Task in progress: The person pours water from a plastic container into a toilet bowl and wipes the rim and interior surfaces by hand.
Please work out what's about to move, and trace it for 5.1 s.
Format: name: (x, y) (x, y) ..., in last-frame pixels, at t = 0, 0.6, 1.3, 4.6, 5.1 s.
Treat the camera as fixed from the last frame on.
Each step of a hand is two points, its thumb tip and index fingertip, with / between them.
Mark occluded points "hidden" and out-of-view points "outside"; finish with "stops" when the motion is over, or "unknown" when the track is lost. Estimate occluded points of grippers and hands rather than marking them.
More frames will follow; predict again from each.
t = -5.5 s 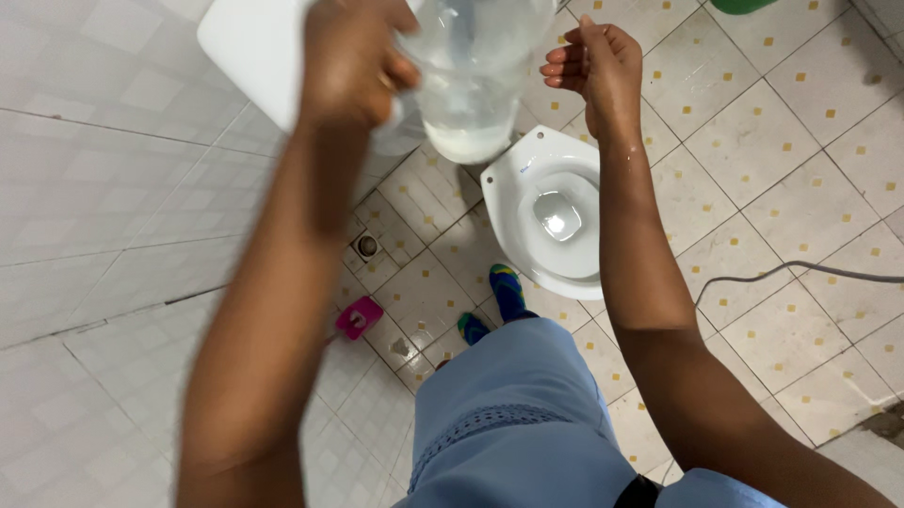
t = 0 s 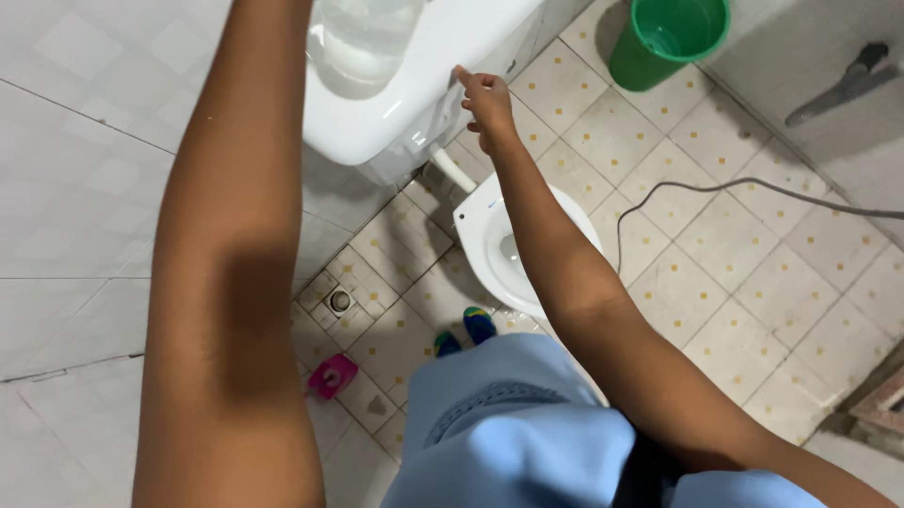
clear plastic jug: hidden (348, 31) (354, 113) hidden (351, 327)
right hand: (458, 70)/(469, 83) (490, 132)/(523, 123) (463, 115)/(451, 127) (412, 139)/(398, 148) (484, 228)/(487, 241)

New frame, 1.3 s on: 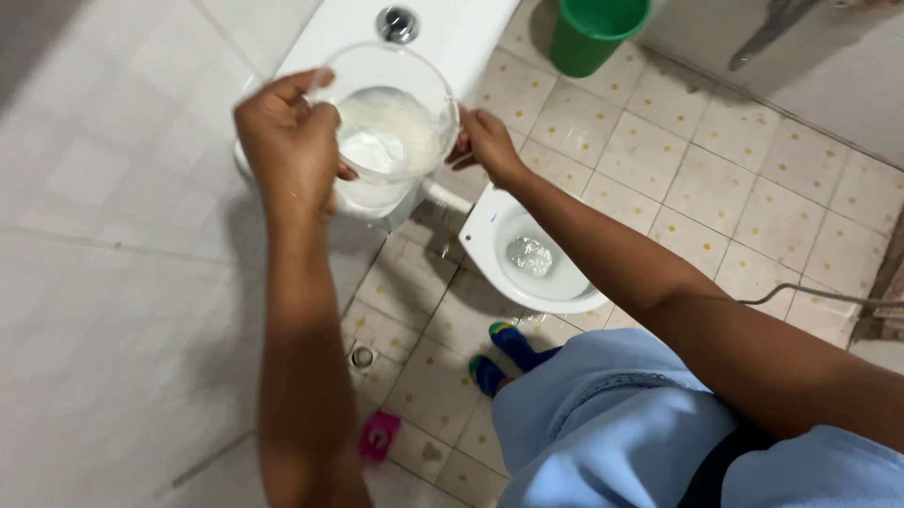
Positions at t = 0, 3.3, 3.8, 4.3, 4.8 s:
clear plastic jug: (381, 127) hidden (413, 353) (517, 355) (559, 341)
right hand: (464, 111)/(452, 127) (416, 149)/(402, 163) (502, 220)/(509, 232) (529, 290)/(538, 307) (575, 320)/(596, 314)

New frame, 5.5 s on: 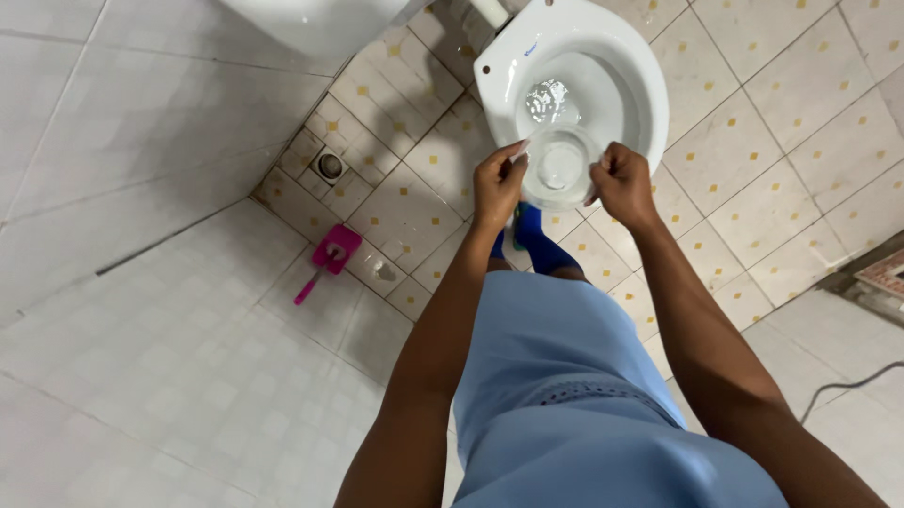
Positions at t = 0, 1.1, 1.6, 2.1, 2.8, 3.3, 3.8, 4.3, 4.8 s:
clear plastic jug: (559, 168) (532, 103) (529, 81) (566, 61) (616, 39) (623, 38) (633, 44) (635, 46) (642, 53)
left hand: (524, 160)/(525, 142) (494, 126)/(486, 79) (505, 113)/(498, 68) (529, 89)/(520, 45) (569, 61)/(562, 11) (573, 54)/(564, 9) (582, 61)/(579, 11) (587, 73)/(585, 28) (592, 80)/(600, 33)
right hand: (593, 164)/(603, 174) (561, 113)/(565, 114) (554, 85)/(557, 84) (592, 67)/(595, 65) (651, 46)/(652, 47) (661, 45)/(662, 47) (676, 46)/(677, 31) (677, 45)/(676, 28) (680, 50)/(680, 35)

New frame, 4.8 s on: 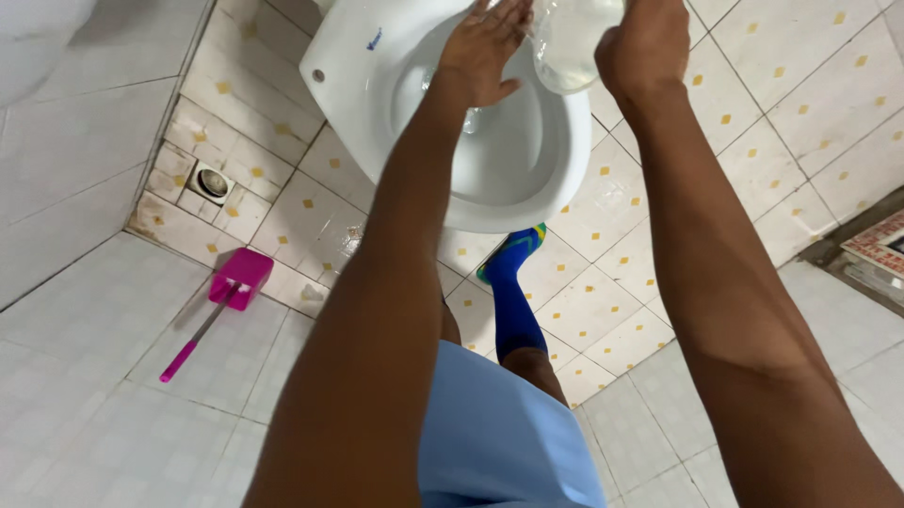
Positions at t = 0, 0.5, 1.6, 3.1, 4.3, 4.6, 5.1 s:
clear plastic jug: (575, 42) (585, 61) (595, 147) (595, 210) (589, 218) (583, 219) (572, 217)
left hand: (517, 77)/(516, 8) (518, 96)/(525, 36) (542, 156)/(560, 104) (521, 234)/(549, 198) (537, 248)/(539, 205) (544, 247)/(538, 203) (540, 250)/(523, 206)
right hand: (629, 32)/(626, 10) (633, 56)/(632, 50) (634, 155)/(636, 152) (616, 211)/(619, 208) (610, 218)/(613, 212) (609, 215)/(613, 211) (603, 213)/(603, 210)

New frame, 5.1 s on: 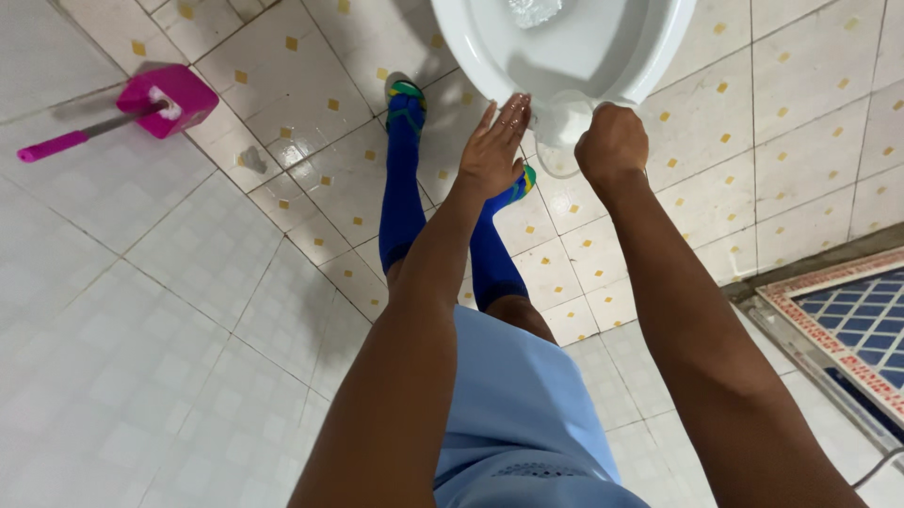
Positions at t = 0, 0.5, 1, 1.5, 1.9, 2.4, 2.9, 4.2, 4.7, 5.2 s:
clear plastic jug: (568, 133) (567, 132) (574, 148) (594, 159) (606, 162) (590, 177) (542, 197) (345, 152) (345, 170) (329, 170)
left hand: (520, 160)/(524, 105) (518, 160)/(520, 101) (501, 161)/(503, 106) (523, 131)/(512, 66) (334, 87)/(283, 47) (267, 217)/(235, 205) (364, 181)/(340, 157) (329, 155)/(323, 118) (336, 164)/(333, 130) (338, 154)/(333, 127)
right hand: (598, 137)/(599, 135) (599, 133)/(601, 131) (608, 154)/(612, 155) (631, 167)/(636, 179) (642, 184)/(648, 194) (624, 201)/(632, 217) (576, 213)/(583, 225) (423, 174)/(440, 154) (415, 172)/(404, 136) (405, 169)/(391, 135)

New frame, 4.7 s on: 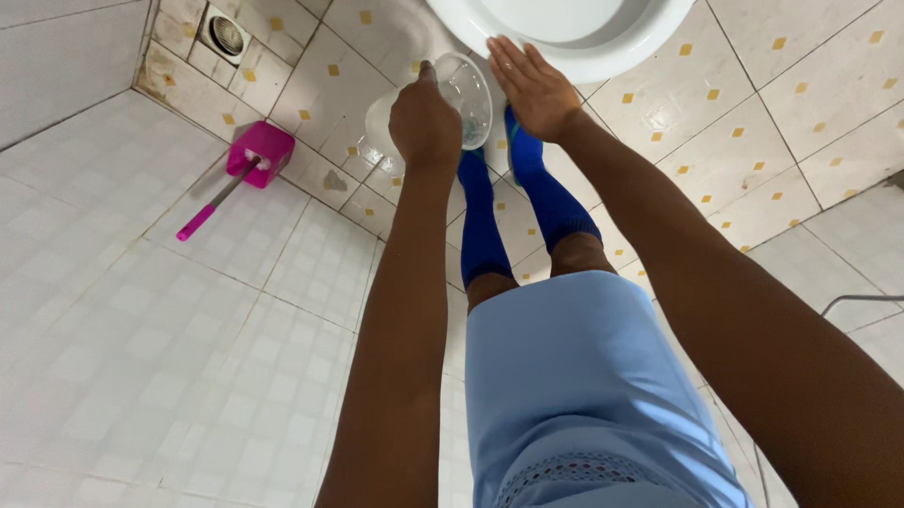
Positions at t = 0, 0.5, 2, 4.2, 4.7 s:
clear plastic jug: (441, 107) (424, 112) (359, 83) hidden outside
left hand: (431, 102)/(420, 63) (431, 89)/(418, 62) (390, 24)/(375, 18) unknown
right hand: (513, 94)/(493, 54) (501, 94)/(479, 58) (445, 48)/(424, 15) unknown

